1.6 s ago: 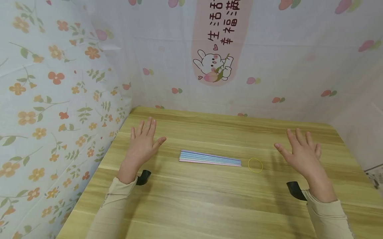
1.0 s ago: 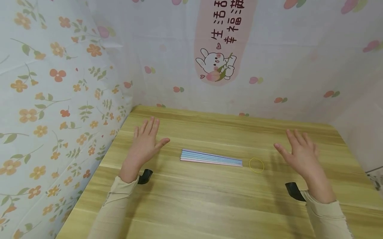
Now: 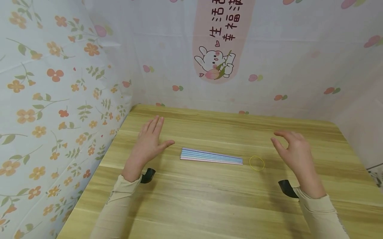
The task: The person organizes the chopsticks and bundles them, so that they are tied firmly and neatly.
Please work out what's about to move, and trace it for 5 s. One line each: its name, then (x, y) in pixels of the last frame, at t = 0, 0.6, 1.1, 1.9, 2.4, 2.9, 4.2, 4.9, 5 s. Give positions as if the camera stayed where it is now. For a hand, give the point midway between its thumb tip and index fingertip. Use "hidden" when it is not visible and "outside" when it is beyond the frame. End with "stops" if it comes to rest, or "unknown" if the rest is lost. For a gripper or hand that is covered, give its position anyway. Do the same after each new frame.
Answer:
right hand: (277, 137) (267, 142) (258, 146) (250, 150) (247, 151) (248, 153) (238, 157) (235, 161) (235, 161)

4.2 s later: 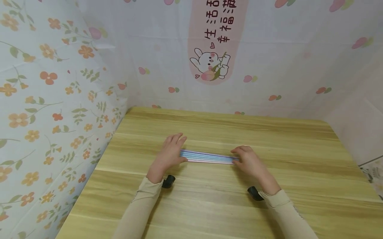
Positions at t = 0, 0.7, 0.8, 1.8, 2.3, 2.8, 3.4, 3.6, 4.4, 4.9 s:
left hand: (188, 149) (189, 154) (190, 154) (190, 157) (190, 157) (190, 159) stops

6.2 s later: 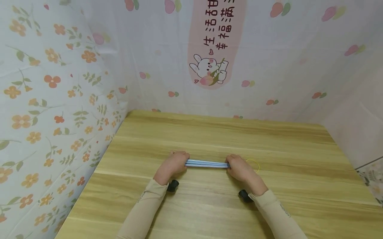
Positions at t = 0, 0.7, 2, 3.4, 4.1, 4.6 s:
bunch of blue and pink chopsticks: (208, 164) (208, 161) (208, 159) (208, 157) stops
left hand: (188, 166) (188, 162) (188, 160) stops
right hand: (231, 168) (230, 164) (230, 163) (231, 151) stops

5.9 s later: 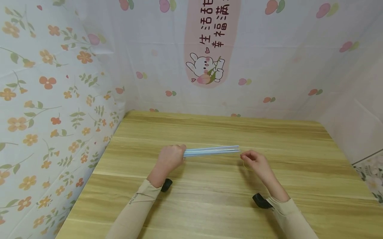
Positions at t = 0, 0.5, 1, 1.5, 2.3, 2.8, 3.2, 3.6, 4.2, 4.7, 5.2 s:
yellow rubber band: hidden (247, 163) (247, 162) (248, 162) (244, 162) (244, 158) (245, 152) (240, 150) (228, 150) (229, 156) (230, 157)
right hand: (244, 156) (247, 167) (249, 170) (253, 170) (247, 167) (247, 158) (245, 148) (243, 146) (234, 153) (234, 160) (235, 164)

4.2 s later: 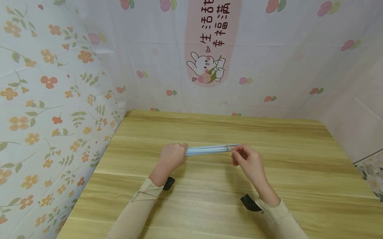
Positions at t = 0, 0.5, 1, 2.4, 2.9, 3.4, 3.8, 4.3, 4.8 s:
yellow rubber band: (229, 149) (230, 155) (231, 156) (237, 149) (238, 149) (234, 152) (231, 151) stops
right hand: (235, 152) (234, 159) (236, 163) (241, 147) (242, 145) (236, 148) (234, 147) (242, 146) (239, 150)

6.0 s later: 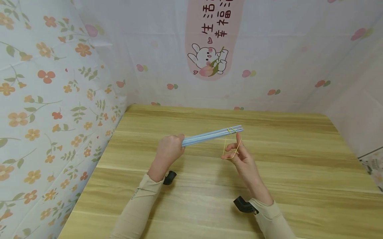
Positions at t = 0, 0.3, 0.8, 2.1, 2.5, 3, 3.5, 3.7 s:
bunch of blue and pink chopsticks: (206, 137) (206, 137) (207, 139) (209, 144) stops
right hand: (236, 144) (239, 139) (245, 137) (237, 141) (238, 139) (240, 143) (240, 146) (239, 147)

